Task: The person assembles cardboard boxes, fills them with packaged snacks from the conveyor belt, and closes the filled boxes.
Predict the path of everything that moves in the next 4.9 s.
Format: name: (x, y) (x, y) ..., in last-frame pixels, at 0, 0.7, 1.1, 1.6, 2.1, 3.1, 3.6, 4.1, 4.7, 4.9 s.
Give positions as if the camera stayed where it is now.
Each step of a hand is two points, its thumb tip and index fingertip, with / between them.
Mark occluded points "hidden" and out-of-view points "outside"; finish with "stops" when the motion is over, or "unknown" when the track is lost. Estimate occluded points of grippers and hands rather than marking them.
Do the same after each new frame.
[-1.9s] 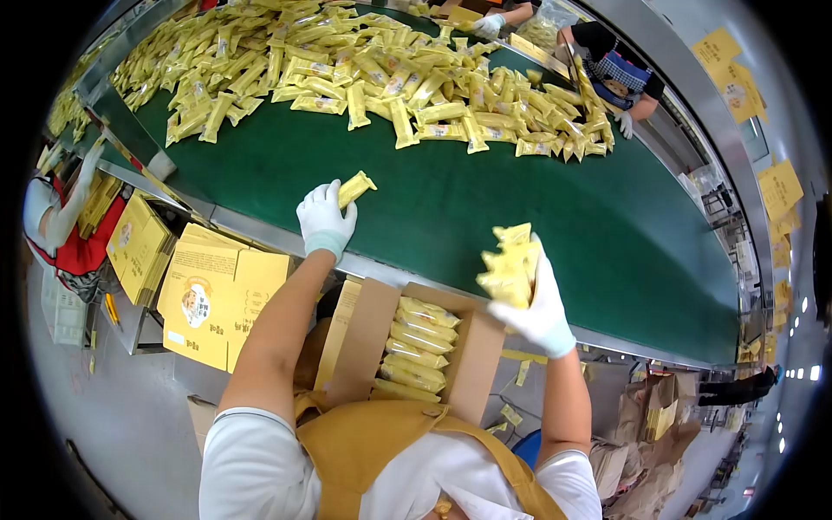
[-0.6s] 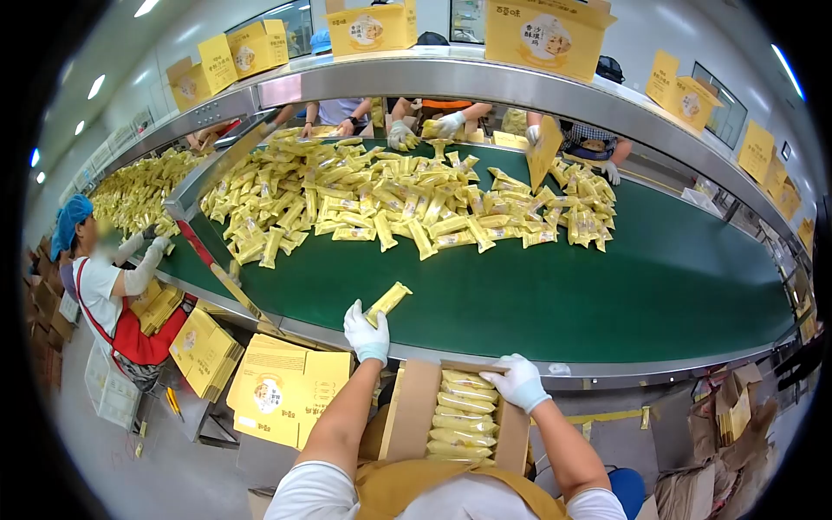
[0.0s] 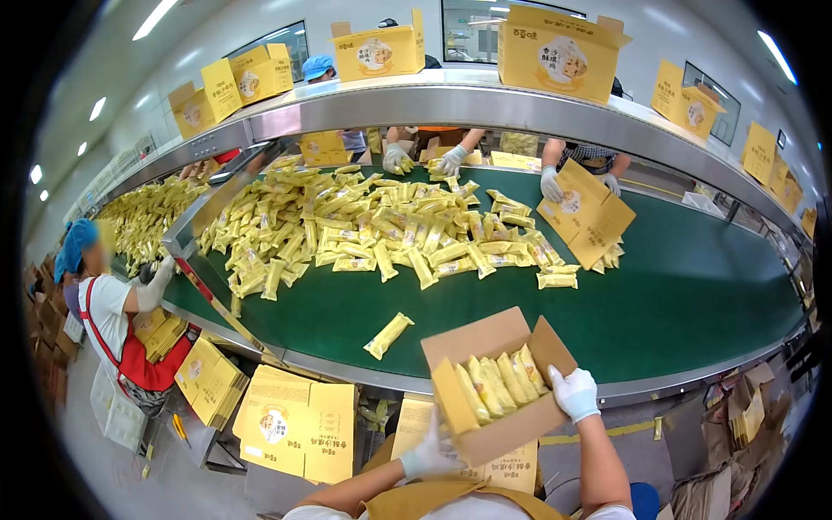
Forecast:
yellow cardboard box: (501, 387) (445, 64) (435, 83) (303, 84) stops
yellow cardboard box: (474, 461) (474, 461) (474, 461) (465, 444) (471, 442) (594, 338) (597, 270) (515, 239) (519, 250) (511, 262)
yellow snack packet: (389, 335) (389, 335) (389, 335) (389, 335) (389, 335) (389, 335) (404, 313) (417, 303) (445, 330) (453, 340)
bunch of yellow snack packets: (501, 383) (425, 35) hidden hidden hidden hidden hidden hidden hidden hidden
heap of yellow snack packets: hidden hidden hidden hidden hidden (452, 235) (452, 235) (458, 243) (466, 263) (461, 284)
left hand: (456, 443)/(442, 410) (385, 85)/(369, 65) (390, 87)/(381, 73) (425, 423)/(395, 415) (432, 427)/(408, 419) (403, 362)/(370, 335) (399, 309)/(367, 289) (404, 269)/(383, 250) (436, 316)/(409, 278) (462, 358)/(431, 305)
right hand: (550, 371)/(557, 379) (526, 103)/(514, 88) (479, 101)/(485, 70) (544, 431)/(545, 421) (530, 433)/(536, 422) (632, 384)/(631, 369) (623, 289)/(619, 292) (509, 252)/(508, 251) (527, 274)/(526, 269) (541, 295)/(541, 289)

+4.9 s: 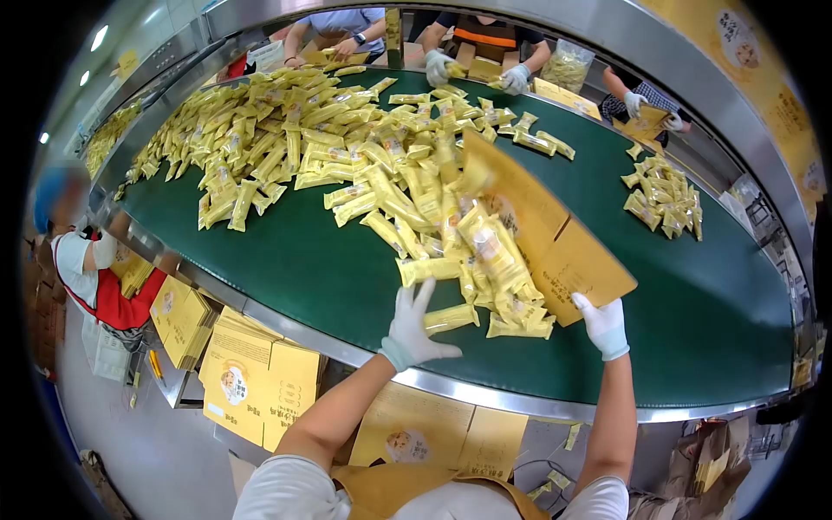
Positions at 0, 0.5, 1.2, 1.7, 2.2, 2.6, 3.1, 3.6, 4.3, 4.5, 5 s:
yellow cardboard box: (546, 234) (607, 325) (524, 417) (480, 500) (472, 494) (462, 506) (433, 481) (446, 495) (475, 468) (479, 482) (437, 468)
yellow snack packet: (450, 318) (448, 337) hidden hidden hidden hidden hidden hidden hidden hidden hidden
heap of yellow snack packets: (474, 253) (467, 270) stops
left hand: (455, 352)/(428, 276) (463, 358)/(409, 309) (375, 451)/(351, 374) outside outside outside (441, 489)/(410, 472) (456, 480)/(461, 444) (436, 492)/(447, 403) (417, 458)/(447, 440) (408, 437)/(408, 421)
right hand: (576, 297)/(577, 286) (605, 394)/(609, 386) (587, 458)/(601, 437) (615, 461)/(611, 430) (607, 458)/(608, 437) (578, 456)/(583, 437) (493, 482)/(508, 474) (480, 493)/(543, 440) (532, 452)/(543, 426) (545, 478)/(580, 449) (453, 476)/(495, 443)

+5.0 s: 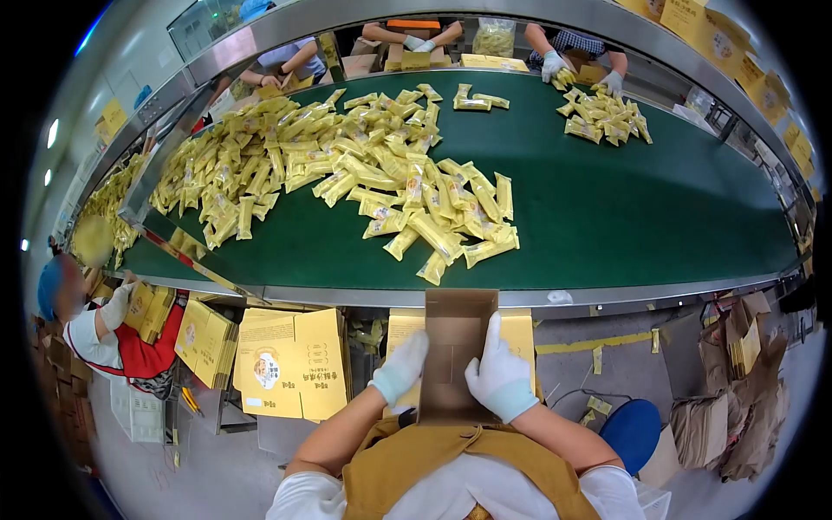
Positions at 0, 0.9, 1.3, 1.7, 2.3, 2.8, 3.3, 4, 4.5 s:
yellow cardboard box: (459, 357) (435, 328) stops
heap of yellow snack packets: (445, 218) (433, 202) (437, 194) (437, 194) hidden hidden hidden hidden hidden
bunch of yellow snack packets: hidden hidden (405, 263) (407, 264) (382, 230) (384, 231) (383, 252) (363, 220) (363, 242)
bunch of yellow snack packets: hidden hidden hidden (501, 282) (491, 239) (506, 215) (517, 245) (532, 221) (525, 249)
left hand: (428, 344)/(426, 336) (449, 264)/(444, 222) (398, 274)/(398, 239) (411, 276)/(396, 257) (382, 247)/(371, 229) (378, 247)/(371, 229) (393, 274)/(373, 229) (364, 194)/(350, 209) (376, 265)/(349, 234)
right hand: (476, 362)/(500, 316) (465, 230)/(475, 204) (496, 244)/(509, 222) (503, 295)/(503, 266) (490, 255)/(502, 240) (509, 230)/(518, 218) (511, 270)/(535, 223) (519, 232)/(535, 212) (520, 271)/(528, 229)

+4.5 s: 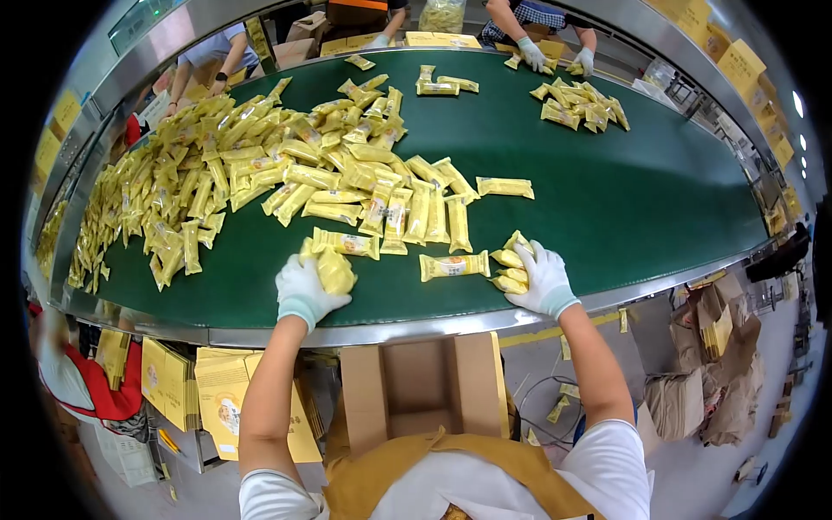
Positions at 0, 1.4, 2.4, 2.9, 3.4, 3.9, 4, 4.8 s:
bunch of yellow snack packets: (328, 269) (415, 385) (380, 366) stops
bunch of yellow snack packets: (515, 266) (394, 429) (385, 412) stops
bunch of yellow snack packets: hidden hidden hidden (322, 252) (272, 280) (281, 277) (283, 274) (371, 273)
bunch of yellow snack packets: hidden hidden hidden hidden (458, 306) (454, 241) (456, 235) (431, 230)
left hand: (348, 300)/(312, 264) (415, 387)/(420, 348) (387, 349)/(411, 332) (378, 263)/(382, 223) (302, 346)/(294, 281) (293, 291)/(269, 274) (295, 293)/(273, 274) (355, 297)/(349, 269)
right hand: (510, 292)/(519, 246) (404, 447)/(391, 412) (427, 352)/(416, 348) (411, 251)/(425, 211) (468, 322)/(466, 298) (447, 265)/(468, 250) (450, 258)/(470, 245) (446, 240)/(447, 233)

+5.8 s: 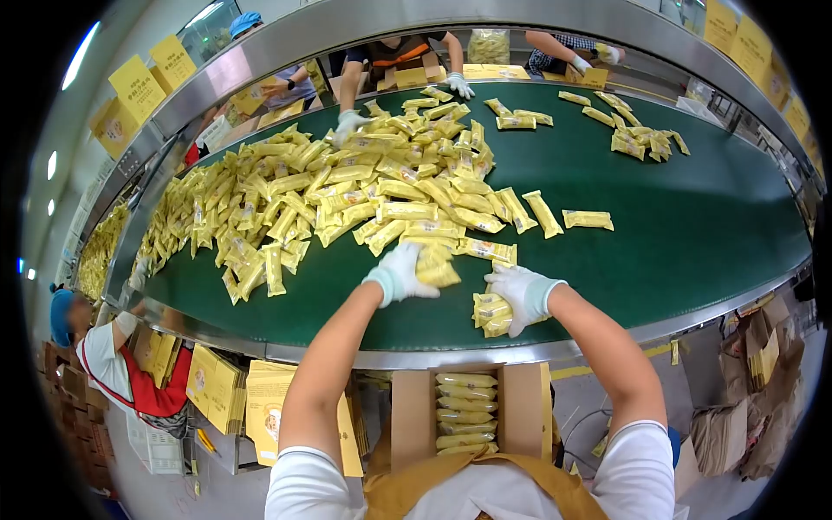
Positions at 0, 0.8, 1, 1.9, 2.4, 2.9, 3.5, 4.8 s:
bunch of yellow snack packets: (434, 266) (442, 281) (423, 293) (462, 398) (457, 392) (445, 392) stops
bunch of yellow snack packets: (494, 312) (498, 309) (504, 301) (436, 448) (437, 446) (448, 437) stops
bunch of yellow snack packets: hidden hidden hidden hidden hidden hidden (478, 280) (451, 279)
yellow snack packet: hidden hidden hidden hidden hidden (428, 232) (424, 272) (366, 300)
left hand: (437, 296)/(420, 246) (444, 311)/(427, 268) (431, 324)/(408, 282) (462, 434)/(462, 382) (445, 421)/(463, 376) (399, 261)/(401, 252) (409, 306)/(398, 273) (330, 323)/(316, 313)
right hand: (513, 332)/(495, 293) (503, 336)/(505, 299) (503, 336)/(514, 299) (427, 456)/(412, 426) (439, 456)/(423, 442) (481, 275)/(484, 257) (462, 316)/(467, 268) (463, 286)/(457, 268)

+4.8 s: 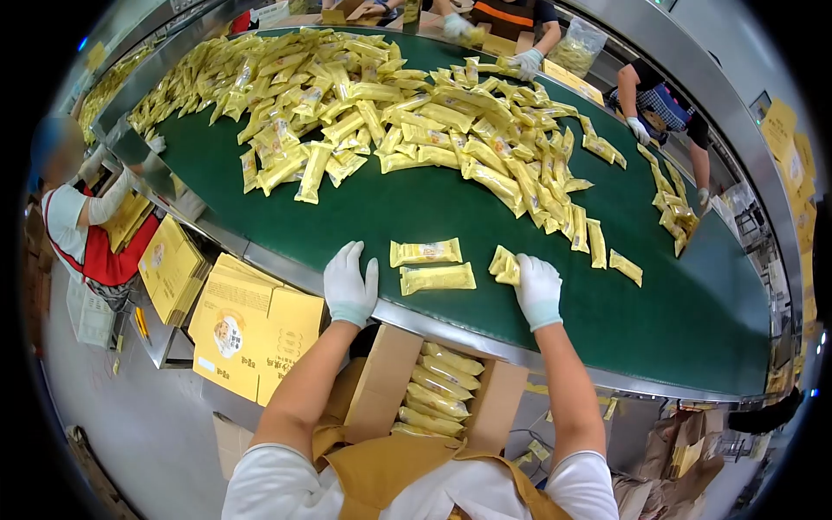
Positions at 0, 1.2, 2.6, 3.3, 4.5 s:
yellow cardboard box: (435, 390) (435, 390) (435, 390) (436, 383) outside
bunch of yellow snack packets: (507, 266) (482, 294) (417, 374) (454, 396) hidden
left hand: (373, 263)/(359, 244) (365, 259)/(355, 244) (359, 260)/(354, 251) (363, 315)/(365, 302) outside
right hand: (515, 278)/(520, 260) (480, 327)/(485, 284) (424, 397)/(447, 397) (507, 387)/(508, 380) outside

